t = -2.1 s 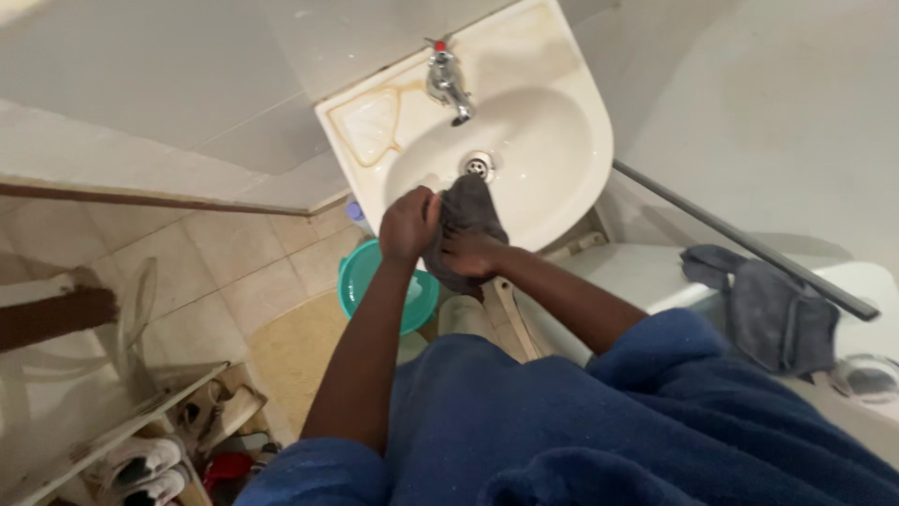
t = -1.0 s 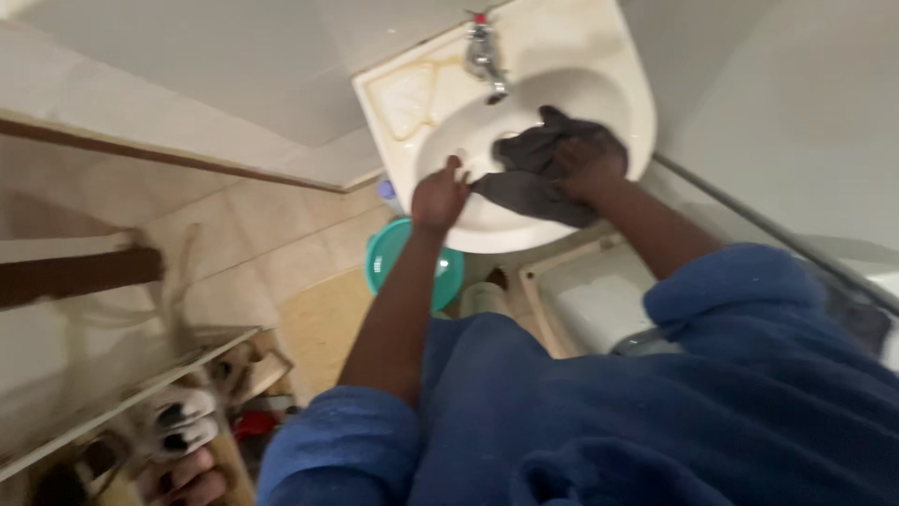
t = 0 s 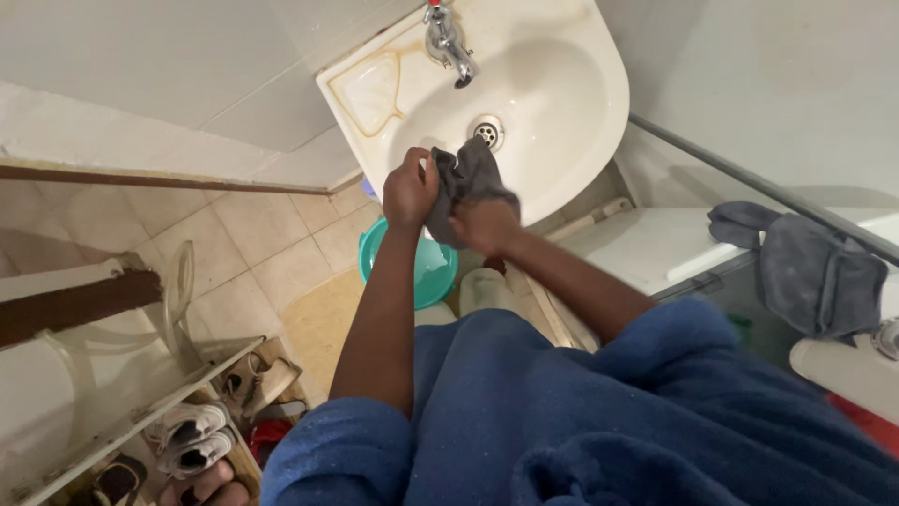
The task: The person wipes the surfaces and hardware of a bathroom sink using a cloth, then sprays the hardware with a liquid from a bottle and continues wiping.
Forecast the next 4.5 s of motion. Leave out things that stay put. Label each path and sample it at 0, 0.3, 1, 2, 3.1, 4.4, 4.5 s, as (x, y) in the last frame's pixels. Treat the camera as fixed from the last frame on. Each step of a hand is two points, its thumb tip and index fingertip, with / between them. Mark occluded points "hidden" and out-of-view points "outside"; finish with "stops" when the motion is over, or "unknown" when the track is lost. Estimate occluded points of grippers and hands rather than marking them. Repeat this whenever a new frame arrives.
dark grey cloth: (471, 190) (518, 146) (516, 148) (559, 150) (410, 133) (475, 203) (469, 198)
left hand: (431, 158)/(427, 157) (433, 158)/(429, 157) (440, 165)/(435, 165) (447, 167)/(441, 171) (381, 172)/(383, 174) (424, 168)/(420, 169) (420, 168)/(417, 167)
right hand: (451, 221)/(458, 218) (524, 163)/(528, 133) (513, 180)/(529, 146) (583, 146)/(584, 134) (374, 158)/(380, 119) (472, 238)/(469, 220) (463, 239)/(459, 214)

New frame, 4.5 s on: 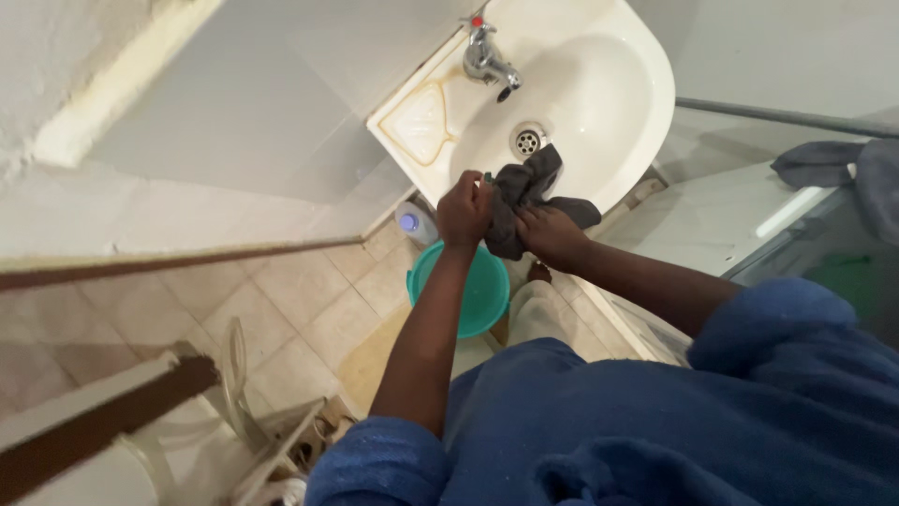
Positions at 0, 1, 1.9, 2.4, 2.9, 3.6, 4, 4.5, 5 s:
dark grey cloth: (530, 201) (643, 120) (623, 157) (579, 50) (564, 5) outside (518, 16) (517, 56) (532, 7)
left hand: (485, 181)/(480, 181) (485, 177)/(488, 179) (486, 171)/(488, 176) (578, 75)/(580, 79) (571, 4)/(571, 12) outside (546, 4)/outside outside outside
right hand: (532, 243)/(522, 219) (671, 156)/(681, 117) (606, 165)/(647, 131) (593, 35)/outside (581, 21)/(573, 48) outside outside (562, 10)/(541, 16) outside

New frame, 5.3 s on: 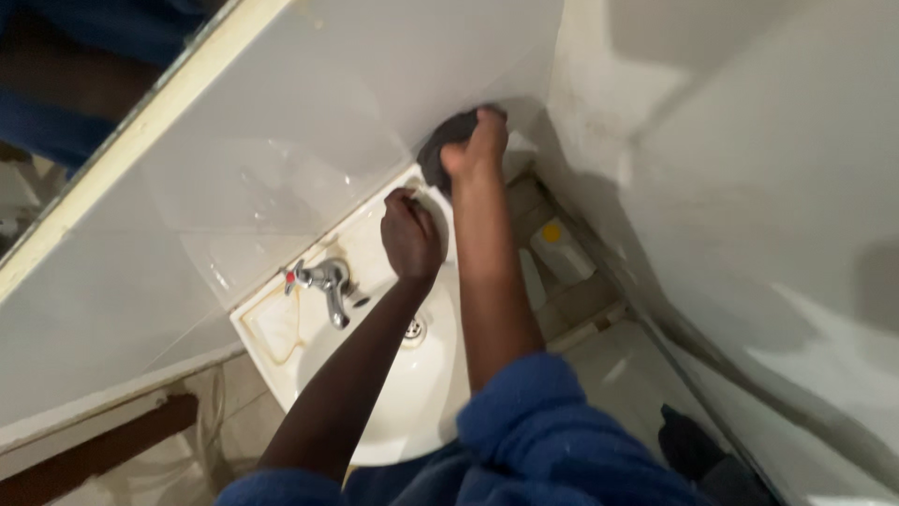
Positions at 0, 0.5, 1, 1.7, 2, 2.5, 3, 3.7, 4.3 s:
dark grey cloth: (452, 141) (455, 151) (441, 149) (441, 134) (473, 150) (461, 114) (511, 169) (485, 207) (430, 187)
right hand: (482, 108)/(468, 102) (478, 132)/(469, 126) (456, 123)/(451, 116) (461, 121)/(456, 121) (487, 136)/(475, 134) (475, 83)/(474, 83) (528, 150)/(519, 156) (476, 204)/(489, 184) (441, 200)/(428, 166)

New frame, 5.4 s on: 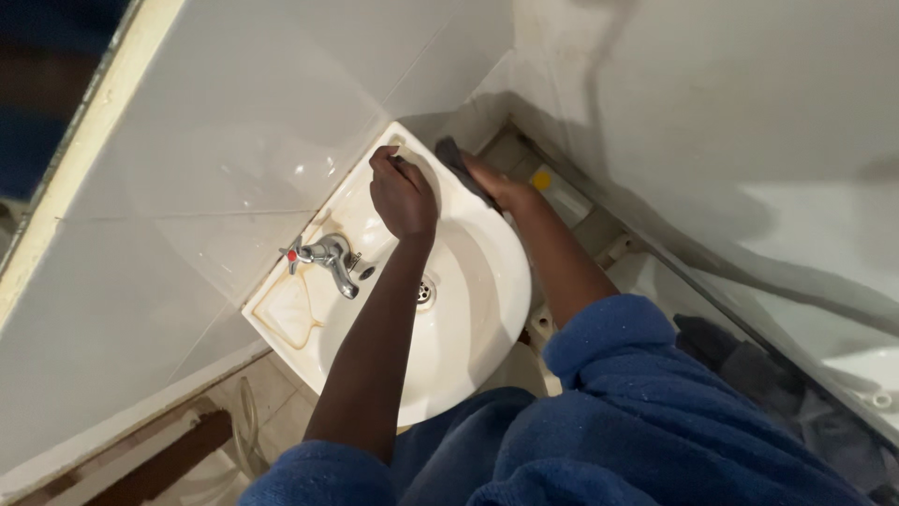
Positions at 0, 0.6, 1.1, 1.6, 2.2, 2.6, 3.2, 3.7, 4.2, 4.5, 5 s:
dark grey cloth: (461, 166) (518, 313) (529, 259) (458, 150) (546, 314) (507, 324) (516, 264) (567, 274) (472, 332) (533, 285) (540, 236)
left hand: (400, 166)/(392, 153) (385, 162)/(377, 148) (425, 263)/(417, 248) (414, 265)/(405, 251) (483, 265)/(480, 249) (467, 339)/(464, 322) (455, 402)/(450, 390) (454, 400)/(453, 388) (415, 392)/(411, 376) (409, 425)/(403, 413) (376, 421)/(368, 415)
right hand: (460, 153)/(447, 162) (511, 264)/(487, 258) (498, 251)/(539, 220) (449, 116)/(455, 131) (527, 276)/(504, 250) (536, 318)/(519, 292) (515, 247)/(559, 243) (579, 263)/(546, 238) (484, 351)/(501, 320) (530, 276)/(602, 274) (549, 236)/(548, 209)

